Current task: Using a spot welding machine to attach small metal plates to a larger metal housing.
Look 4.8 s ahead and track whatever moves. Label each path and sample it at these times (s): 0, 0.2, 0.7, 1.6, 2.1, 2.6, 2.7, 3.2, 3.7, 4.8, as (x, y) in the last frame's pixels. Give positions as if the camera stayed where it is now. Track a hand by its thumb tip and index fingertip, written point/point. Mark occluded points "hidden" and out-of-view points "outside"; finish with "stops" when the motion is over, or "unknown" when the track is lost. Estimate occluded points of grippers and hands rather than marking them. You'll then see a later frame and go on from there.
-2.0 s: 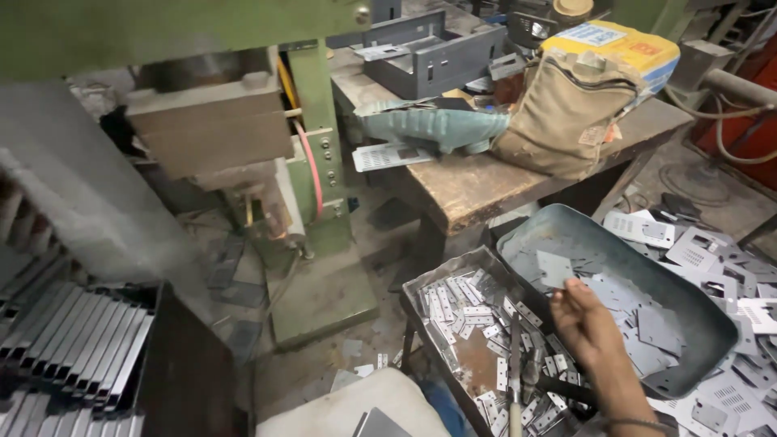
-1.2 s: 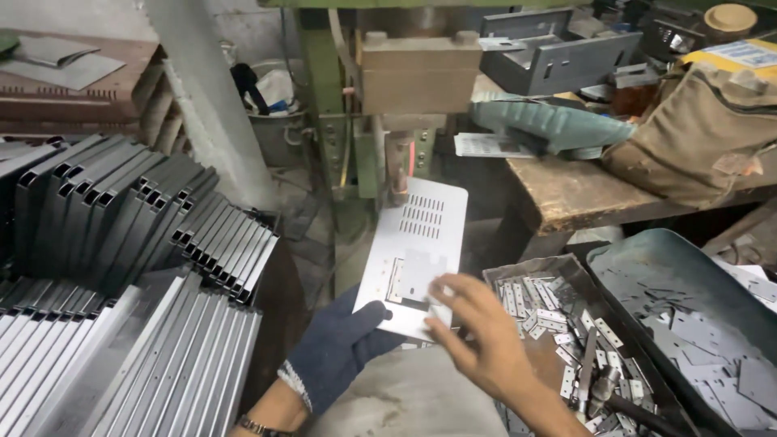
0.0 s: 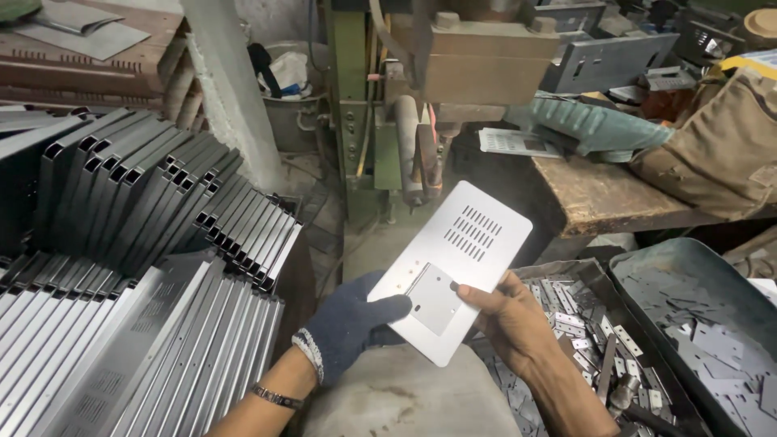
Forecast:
vented metal housing panel: (450, 272) (449, 269) (446, 267) (447, 267) (500, 242) (447, 171) (442, 168) (443, 174) (446, 167) (447, 155)
small grey metal plate: (433, 299) (433, 297) (431, 297) (431, 294) (489, 268) (454, 185) (449, 181) (452, 180) (452, 175) (455, 159)
left hand: (404, 297)/(414, 286) (403, 297)/(413, 284) (403, 300)/(411, 290) (401, 295)/(410, 284) (462, 270)/(467, 260) (433, 188)/(429, 181) (427, 183)/(427, 179) (429, 181)/(429, 180) (418, 199)/(425, 198) (425, 187)/(424, 183)
right hand: (463, 290)/(468, 266) (463, 287)/(470, 263) (462, 286)/(467, 261) (461, 286)/(468, 262) (521, 257)/(520, 234) (471, 163)/(462, 157) (467, 159)/(458, 150) (466, 157)/(455, 148) (475, 168)/(473, 166) (476, 160)/(474, 156)

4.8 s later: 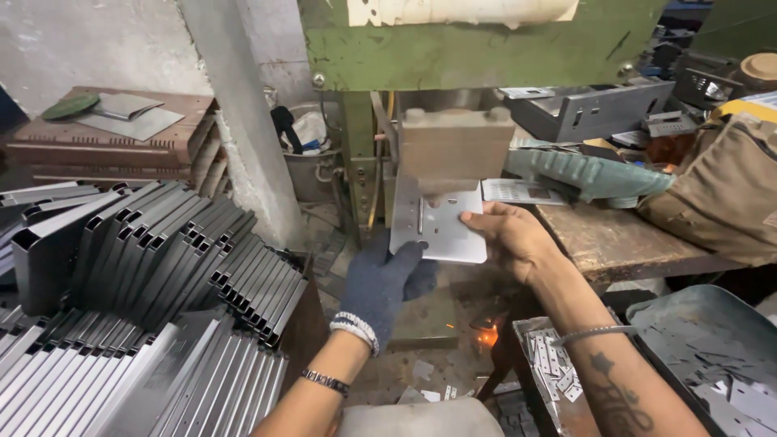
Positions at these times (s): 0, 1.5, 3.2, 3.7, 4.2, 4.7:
vented metal housing panel: hidden hidden (340, 329) (388, 328) (410, 372) (409, 381)
small metal hinge: hidden hidden hidden (607, 409) (432, 317) (428, 325)
left hand: (416, 245)/(417, 241) (410, 243)/(415, 227) (306, 263)/(335, 275) (363, 272)/(388, 285) (392, 296)/(410, 318) (397, 305)/(411, 327)

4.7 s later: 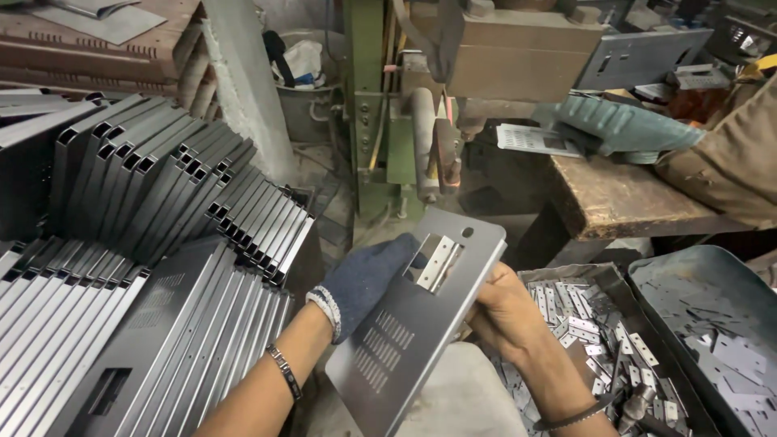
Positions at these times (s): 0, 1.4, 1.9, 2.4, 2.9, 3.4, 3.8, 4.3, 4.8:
vented metal housing panel: (413, 318) (429, 234) (426, 239) (429, 231) (429, 217) (421, 144) stops
left hand: (407, 240)/(417, 265) (428, 264)/(438, 252) (420, 263)/(432, 251) (424, 263)/(436, 248) (425, 250)/(436, 236) (418, 160)/(421, 164) (415, 150)/(413, 155) stops
right hand: (455, 279)/(446, 265) (490, 286)/(482, 272) (509, 284)/(504, 279) (516, 283)/(508, 275) (523, 267)/(513, 263) (514, 173)/(508, 173) (501, 165)/(499, 165) stops

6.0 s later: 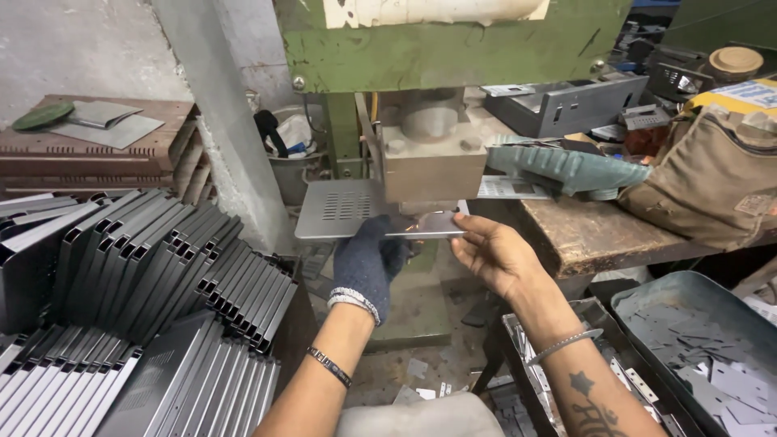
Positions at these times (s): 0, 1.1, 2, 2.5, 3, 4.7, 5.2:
left hand: (381, 218)/(379, 218) (356, 220)/(349, 218) (332, 222)/(328, 218) stops
right hand: (464, 218)/(458, 219) (475, 219)/(473, 220) (453, 218)/(451, 219) (451, 217)/(448, 221) (451, 218)/(447, 221) (710, 412)/(723, 384) (733, 400)/(740, 397)

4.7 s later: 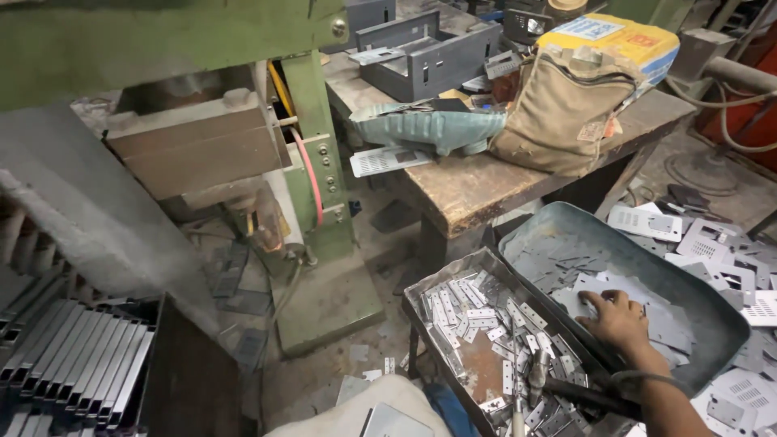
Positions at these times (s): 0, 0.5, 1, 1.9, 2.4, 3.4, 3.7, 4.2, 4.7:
vented metal housing panel: hidden hidden (333, 362) (461, 327) (511, 348) (429, 312) (408, 312) (413, 315) (401, 323)
small grey metal plate: hidden (579, 300) (412, 292) (459, 352) (504, 381) (420, 343) (399, 343) (408, 347) (398, 355)
right hand: (577, 320)/(583, 293) (592, 305)/(596, 300) (437, 278)/(438, 271) (499, 317)/(496, 319) (539, 363)/(541, 347) (457, 322)/(464, 315) (438, 320)/(445, 309) (442, 326)/(446, 311) (429, 331)/(435, 316)

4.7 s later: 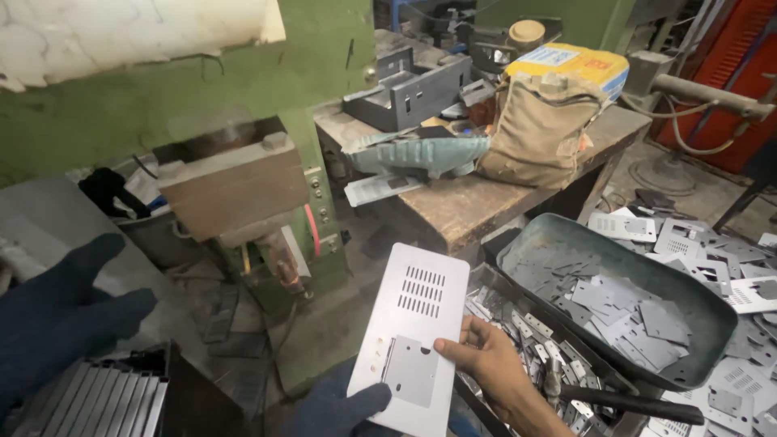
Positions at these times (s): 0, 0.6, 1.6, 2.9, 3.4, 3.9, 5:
vented metal housing panel: (412, 339) (412, 307) (442, 288) (318, 262) (286, 259) (289, 270) (279, 250)
small grey metal plate: (412, 370) (413, 340) (445, 323) (329, 283) (295, 266) (295, 271) (285, 259)
left hand: (381, 384)/(396, 353) (381, 364)/(394, 336) (419, 346)/(430, 327) (297, 315)/(312, 304) (265, 291)/(278, 284) (264, 294)/(275, 287) (253, 300)/(258, 285)
right hand: (438, 344)/(442, 330) (441, 311)/(443, 290) (472, 297)/(470, 273) (353, 252)/(355, 240) (309, 233)/(318, 229) (309, 232)/(307, 229) (304, 225)/(304, 223)

